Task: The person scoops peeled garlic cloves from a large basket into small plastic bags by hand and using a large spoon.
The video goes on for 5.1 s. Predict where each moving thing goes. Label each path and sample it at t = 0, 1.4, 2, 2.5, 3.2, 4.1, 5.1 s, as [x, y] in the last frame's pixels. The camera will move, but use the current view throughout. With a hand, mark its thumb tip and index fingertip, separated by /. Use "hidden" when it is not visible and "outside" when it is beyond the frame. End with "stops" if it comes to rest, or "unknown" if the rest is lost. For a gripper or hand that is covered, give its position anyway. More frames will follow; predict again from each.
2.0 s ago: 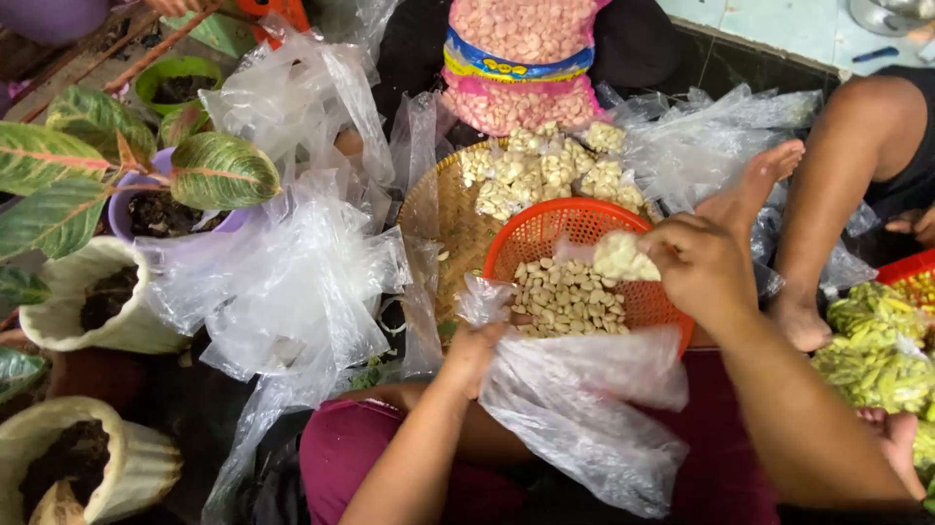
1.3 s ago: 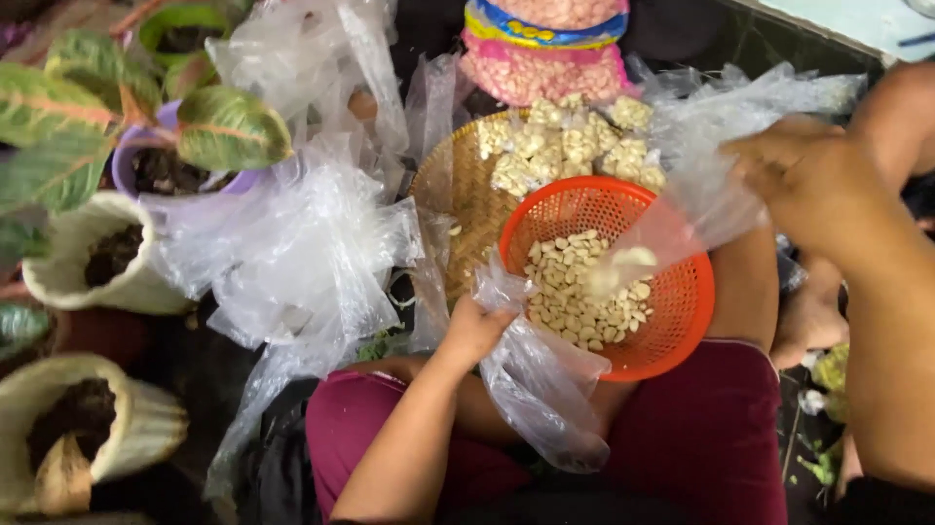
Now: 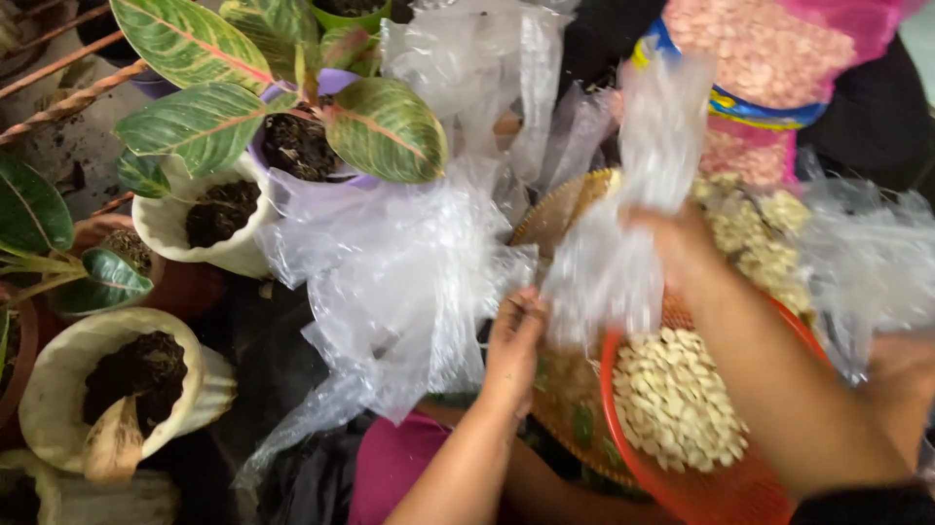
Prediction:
bunch of empty clear plastic bags: [631, 219] [469, 123] stops
small clear garlic bag: hidden [623, 197] [612, 245] [640, 422] [821, 463] [780, 428] [599, 261]
small clear garlic bag: hidden hidden [673, 249] [673, 249] [673, 249] [673, 249] [620, 291]
left hand: [538, 305]/[534, 293] [553, 312]/[556, 308] [592, 334]/[567, 272] [630, 370]/[641, 397] [689, 448]/[707, 463] [682, 425]/[708, 452] [600, 324]/[577, 283]
right hand: [619, 226]/[638, 199] [636, 184]/[654, 166] [591, 289]/[590, 285] [739, 409]/[761, 368] [924, 451]/[911, 459] [868, 428]/[865, 436] [600, 285]/[596, 273]

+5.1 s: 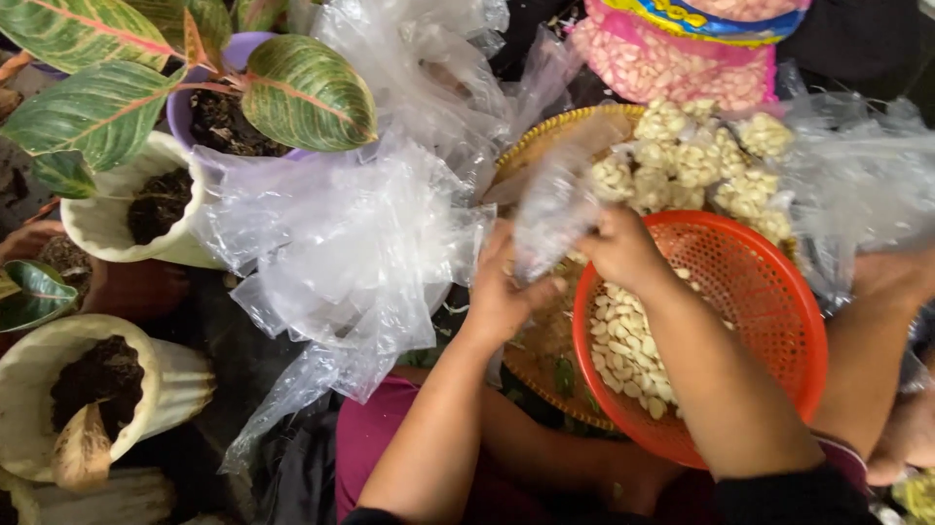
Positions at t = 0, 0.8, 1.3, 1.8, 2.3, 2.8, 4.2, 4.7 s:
small clear garlic bag: [552, 211] [569, 310] [606, 387] [543, 301] [564, 264] [463, 244] hidden hidden
small clear garlic bag: [581, 241] [651, 401] [807, 352] [844, 314] [745, 303] [509, 303] [588, 312] [576, 305]
small clear garlic bag: [582, 245] [582, 245] [582, 245] [582, 245] [580, 245] [578, 244] [638, 363] [649, 347]
left hand: [562, 277]/[536, 237] [616, 348]/[650, 354] [622, 362]/[637, 344] [564, 315]/[570, 298] [591, 329]/[581, 293] [505, 278]/[497, 262] [626, 351]/[637, 349] [628, 364]/[642, 342]
right hand: [563, 236]/[558, 224] [665, 401]/[681, 386] [909, 359]/[893, 345] outside [850, 274]/[843, 258] [558, 205]/[552, 194] [779, 310]/[780, 308] [695, 383]/[703, 366]

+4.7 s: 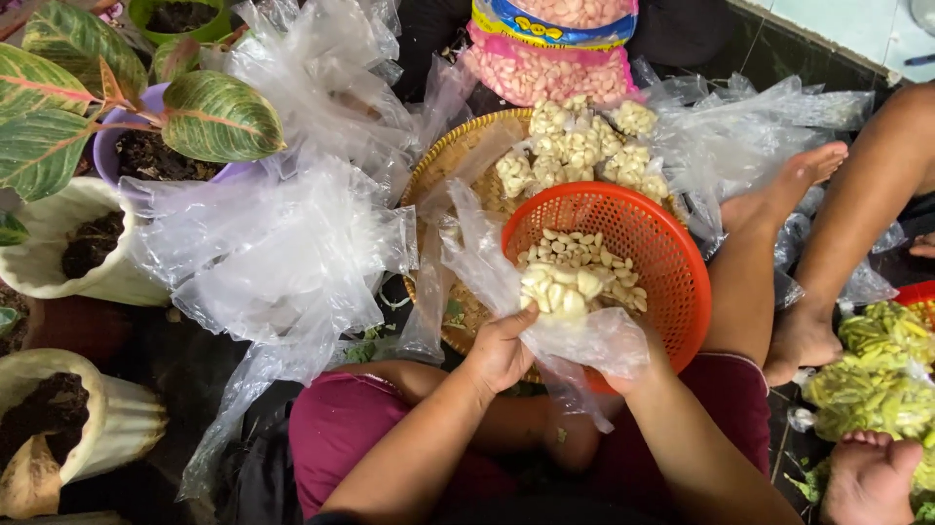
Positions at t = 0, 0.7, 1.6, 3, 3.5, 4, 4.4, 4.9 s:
small clear garlic bag: [479, 255] [503, 265] [489, 247] hidden hidden hidden hidden hidden
small clear garlic bag: [560, 292] [630, 265] [651, 221] hidden hidden hidden hidden hidden
small clear garlic bag: [633, 118] [633, 118] [633, 118] [633, 118] [625, 107] [640, 88] [571, 285] [614, 357]
left hand: [536, 301]/[548, 284] [526, 297]/[536, 287] [507, 279]/[511, 265] [475, 245]/[469, 232] [513, 262]/[509, 264] [519, 257]/[509, 242] [582, 321]/[557, 264] [619, 379]/[611, 330]
right hand: [593, 306]/[597, 292] [669, 233]/[662, 230] [725, 177]/[708, 171] [810, 118]/[854, 82] [628, 121]/[627, 110] [669, 98]/[676, 104] [594, 252]/[585, 241] [643, 239]/[638, 251]

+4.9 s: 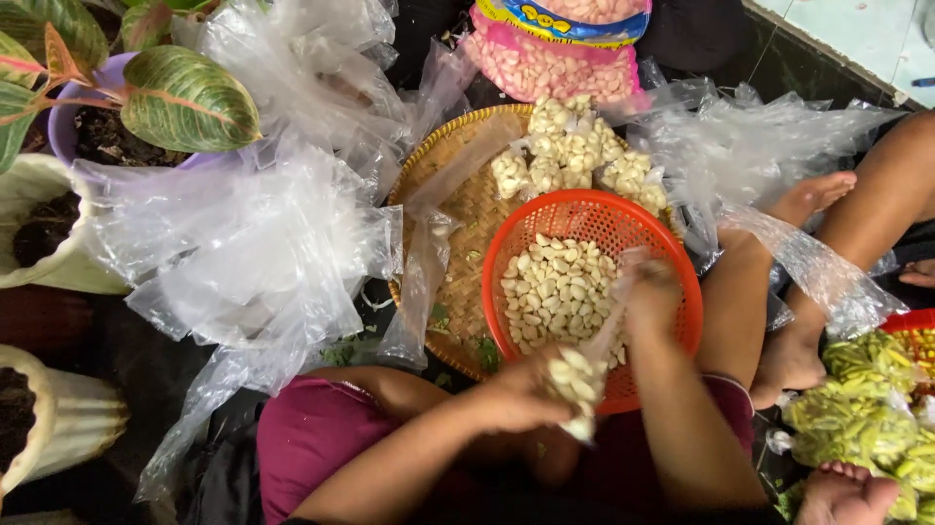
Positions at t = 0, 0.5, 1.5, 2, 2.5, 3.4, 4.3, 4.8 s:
red plastic colander: [593, 299] [593, 299] [577, 304] [545, 304] stops
small clear garlic bag: [579, 379] [541, 330] [619, 282] [574, 261] [467, 262] [478, 262] [477, 275] [467, 287]
small clear garlic bag: [647, 197] [647, 197] [647, 197] [647, 197] [637, 197] [520, 292] [519, 305] [520, 305]
left hand: [582, 403]/[579, 349] [534, 299]/[541, 322] [487, 317]/[462, 281] [513, 310]/[466, 240] [495, 292]/[485, 271] [527, 293]/[512, 274] [528, 325]/[509, 287] [487, 295]/[488, 284]
right hand: [621, 255]/[614, 267] [557, 344]/[551, 329] [702, 242]/[704, 246] [634, 244]/[630, 246] [627, 202]/[634, 198] [548, 274]/[553, 246] [533, 292]/[529, 292] [542, 292]/[542, 285]

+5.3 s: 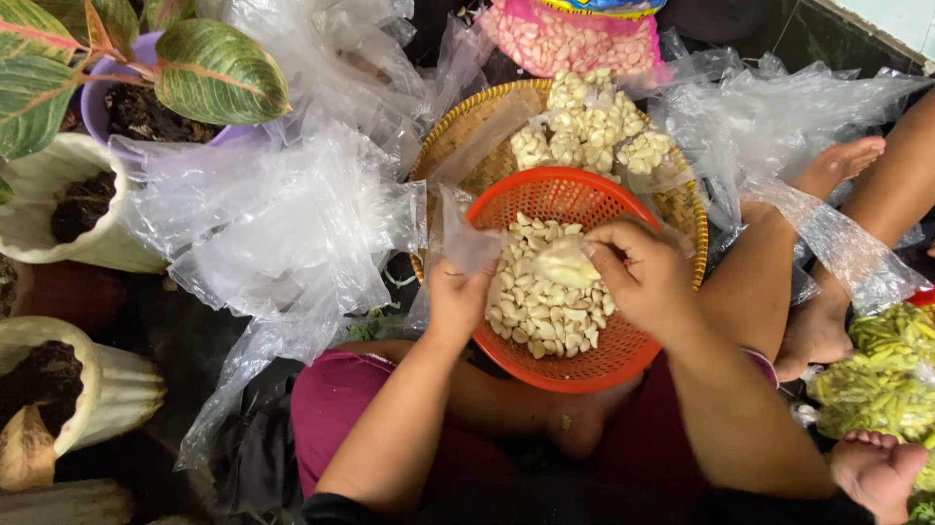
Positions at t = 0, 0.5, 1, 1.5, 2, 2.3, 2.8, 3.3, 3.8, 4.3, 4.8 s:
small clear garlic bag: [465, 241] [468, 238] [451, 228] [457, 216] [526, 253] [529, 258] [528, 390] [558, 365] [493, 318] [480, 299] [495, 257]
small clear garlic bag: [567, 262] [633, 230] [509, 302] [507, 298] hidden hidden hidden hidden hidden hidden hidden
small clear garlic bag: hidden hidden hidden [599, 170] [562, 242] [542, 293] [543, 330] [565, 284] [601, 231] [604, 220] [523, 287]
left hand: [510, 260]/[508, 255] [502, 256]/[502, 271] [496, 259]/[489, 239] [494, 242]/[491, 232] [537, 275]/[515, 227] [544, 298]/[534, 269] [545, 314]/[551, 301] [520, 263]/[547, 275] [494, 267]/[509, 256] [484, 254]/[489, 243] [519, 269]/[512, 238]
right hand: [597, 241]/[590, 239] [702, 164]/[696, 174] [582, 157]/[581, 149] [599, 173]/[607, 178] [576, 227]/[569, 222] [544, 274]/[548, 254] [647, 219]/[634, 216] [561, 294]/[560, 288] [654, 209]/[650, 211] [678, 178]/[658, 179] [547, 228]/[536, 228]

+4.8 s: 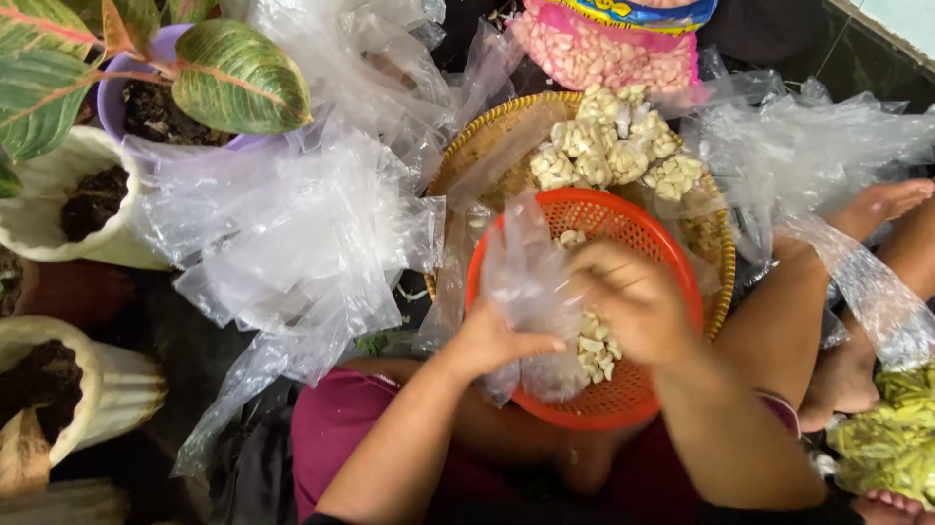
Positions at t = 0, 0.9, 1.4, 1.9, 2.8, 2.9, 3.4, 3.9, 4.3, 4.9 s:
small clear garlic bag: [523, 292] [480, 281] [494, 319] [520, 376] [502, 372] [500, 369] [494, 333] [509, 299] [492, 295] [503, 304]
small clear garlic bag: [576, 140] [565, 125] [537, 288] [572, 370] [576, 302] [585, 294] [656, 275] [549, 314] [532, 295] [563, 314]
small clear garlic bag: [673, 176] [673, 176] [673, 176] [673, 176] [673, 176] [673, 176] [673, 176] [673, 176] [684, 172] [627, 179]
left hand: [549, 309]/[542, 271] [506, 235]/[485, 235] [541, 287]/[521, 247] [549, 352]/[552, 317] [538, 297]/[545, 300] [532, 295]/[541, 295] [510, 279]/[488, 260] [564, 310]/[550, 274] [514, 250]/[501, 245] [512, 276]/[520, 290]
right hand: [584, 270]/[572, 268] [579, 124]/[574, 124] [573, 256]/[570, 223] [623, 247]/[616, 256] [610, 293]/[603, 285] [627, 277]/[619, 273] [746, 234]/[729, 235] [589, 261]/[578, 258] [625, 160]/[623, 138] [670, 156]/[671, 158]

